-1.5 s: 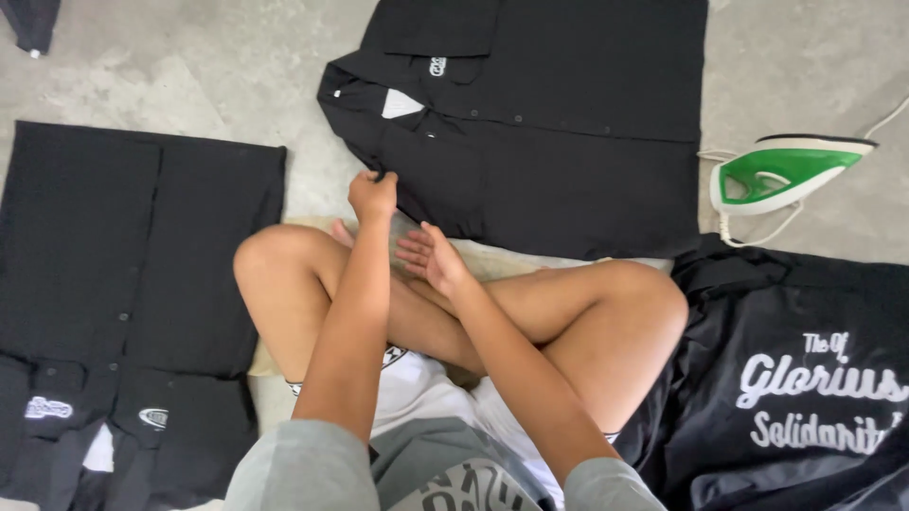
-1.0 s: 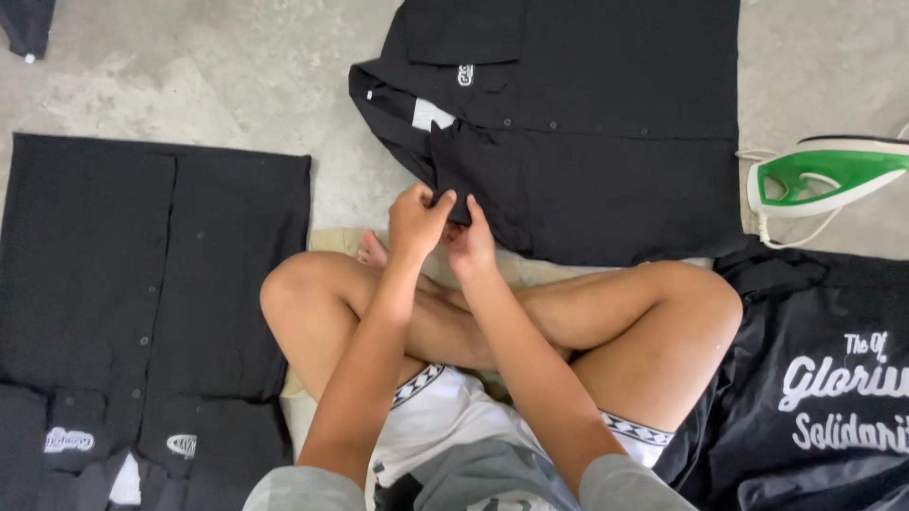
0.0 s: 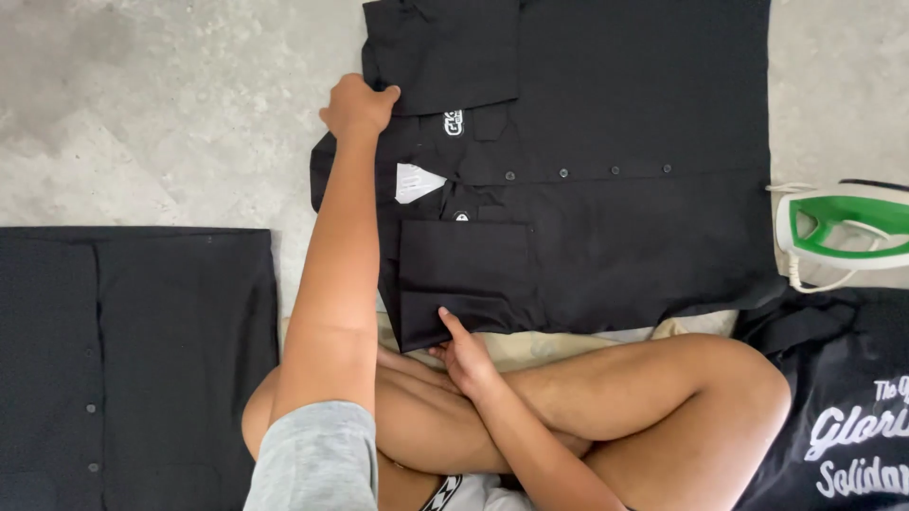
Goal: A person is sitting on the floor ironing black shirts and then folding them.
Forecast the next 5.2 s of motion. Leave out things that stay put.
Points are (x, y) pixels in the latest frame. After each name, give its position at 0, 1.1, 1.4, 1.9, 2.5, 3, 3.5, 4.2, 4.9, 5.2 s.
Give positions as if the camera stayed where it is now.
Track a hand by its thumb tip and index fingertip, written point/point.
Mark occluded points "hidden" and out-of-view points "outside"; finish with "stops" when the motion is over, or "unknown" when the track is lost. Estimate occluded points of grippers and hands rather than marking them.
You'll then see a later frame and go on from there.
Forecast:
black button-up shirt: (575, 173) (193, 419) (177, 488) outside (202, 437) (190, 440) (170, 457) (198, 453) (215, 439) (201, 465)
left hand: (391, 91)/(366, 94) outside outside outside outside outside outside outside outside outside
right hand: (446, 312)/(432, 315) outside outside outside (302, 297)/(327, 264) (295, 267)/(310, 266) (289, 249)/(288, 254) (316, 242)/(315, 252) (331, 249)/(350, 249) (326, 286)/(334, 290)

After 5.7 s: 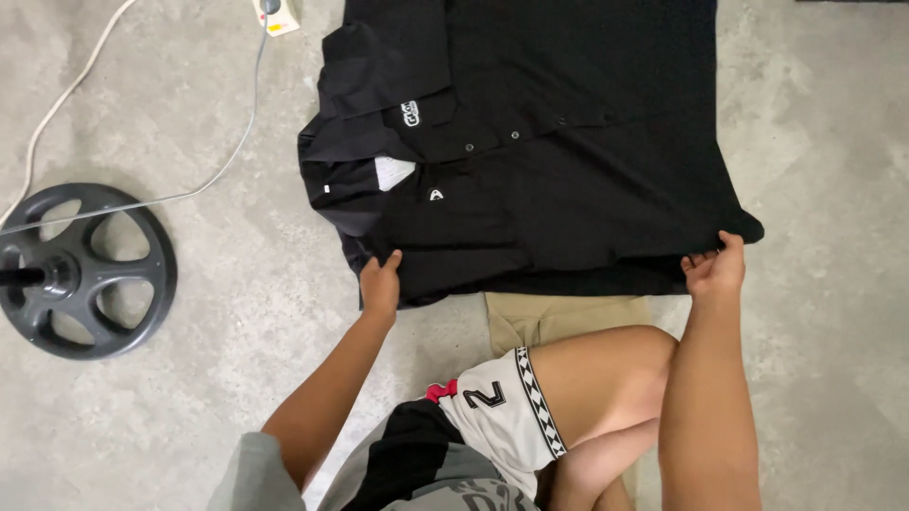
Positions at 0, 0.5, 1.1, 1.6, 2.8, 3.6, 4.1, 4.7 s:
black button-up shirt: (528, 139) (546, 144) (547, 146) (559, 155) (567, 137) stops
left hand: (400, 251)/(380, 256) (396, 267)/(382, 267) (479, 251)/(469, 218) (542, 248)/(541, 211) (550, 228)/(548, 184) (553, 218)/(551, 176) (555, 224)/(555, 180) (557, 220)/(557, 185)
right hand: (723, 225)/(716, 233) (746, 235)/(736, 244) (750, 260)/(756, 269) (568, 193)/(579, 152) (800, 110)/(812, 108) (676, 126)/(707, 91) (622, 148)/(642, 108) (682, 177)/(737, 147)

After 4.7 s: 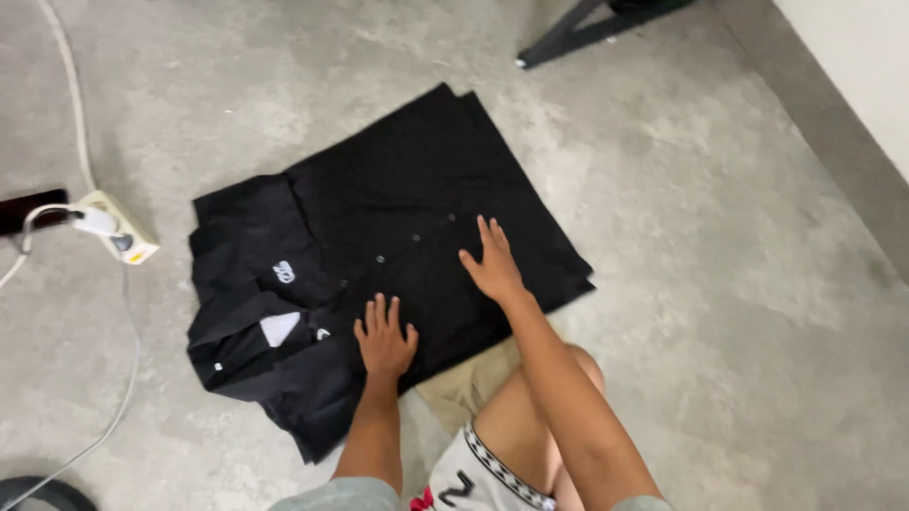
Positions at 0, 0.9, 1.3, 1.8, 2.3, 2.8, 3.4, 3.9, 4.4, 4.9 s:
left hand: (407, 329)/(392, 302) outside outside outside outside outside outside outside outside outside
right hand: (462, 258)/(482, 222) outside outside outside outside outside outside outside outside outside

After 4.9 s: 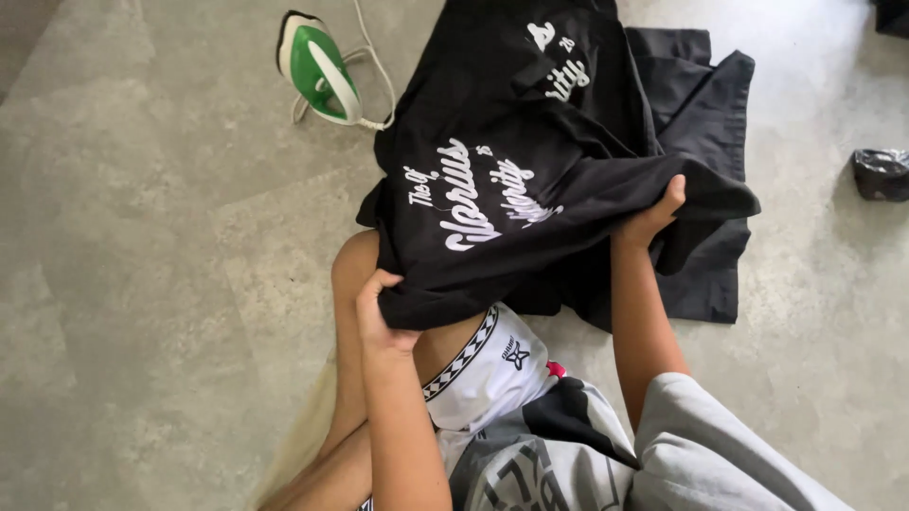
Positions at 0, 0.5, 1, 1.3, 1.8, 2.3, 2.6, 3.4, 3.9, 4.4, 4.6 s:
black shirt with white lettering: (533, 213) (423, 296) (179, 436) outside (186, 327) (152, 368) (184, 350) (193, 342) (187, 345) (171, 315) (165, 320)
left hand: (400, 272)/(403, 261) (253, 451)/(254, 413) outside outside (215, 463)/(222, 460) (186, 466)/(152, 471) (238, 429)/(195, 438) (245, 433)/(191, 445) (217, 448)/(203, 457) (213, 441)/(219, 438) (194, 445)/(204, 441)
right hand: (678, 173)/(667, 159) (540, 201)/(564, 170) (175, 243)/(185, 215) (119, 274)/(103, 247) (305, 237)/(313, 240) (229, 245)/(215, 234) (298, 307)/(270, 288) (357, 299)/(323, 244) (291, 350)/(271, 324) (273, 305)/(258, 273) (276, 350)/(285, 326)

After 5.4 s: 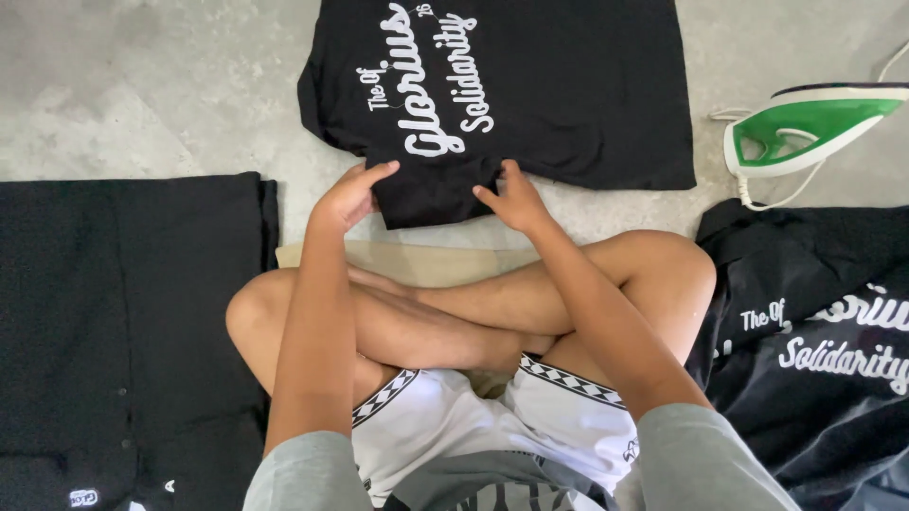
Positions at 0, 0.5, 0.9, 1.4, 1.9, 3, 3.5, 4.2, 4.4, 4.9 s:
black shirt with white lettering: (500, 85) (511, 107) (509, 112) (501, 109) (503, 110) (497, 116) (486, 110) (486, 82) (486, 84) (494, 82)
left hand: (402, 163)/(393, 161) (388, 193)/(374, 185) (382, 186)/(372, 187) (371, 185)/(364, 203) (353, 183)/(346, 189) (340, 191)/(346, 199) (333, 174)/(321, 177) (490, 195)/(489, 181) stops
right hand: (475, 189)/(505, 164) (478, 227)/(488, 230) (468, 249)/(478, 237) (476, 224)/(480, 219) (480, 242)/(478, 219) (476, 239)/(480, 223) (492, 241)/(493, 225) (667, 159)/(690, 156) (667, 162)/(679, 165) (684, 150)/(683, 158)

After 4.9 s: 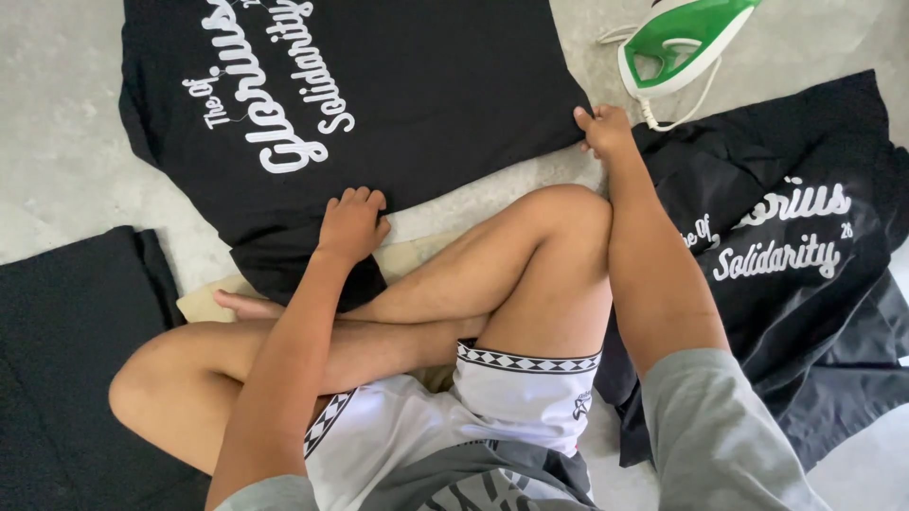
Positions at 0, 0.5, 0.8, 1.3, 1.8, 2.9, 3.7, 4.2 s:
black shirt with white lettering: (352, 92) (362, 90) (348, 93) (347, 78) (332, 94) (310, 96) (300, 87) (316, 104)
left hand: (382, 220)/(377, 213) (379, 228)/(374, 220) (386, 227)/(370, 220) (301, 203)/(256, 173) (324, 222)/(245, 172) (326, 225)/(271, 160) (317, 233)/(290, 180) (327, 249)/(320, 216)
right hand: (583, 114)/(584, 122) (593, 156)/(607, 158) (522, 146)/(534, 131) (371, 241)/(364, 214) (373, 251)/(356, 226) (345, 249)/(351, 238) (326, 298)/(324, 259) (336, 300)/(366, 280)

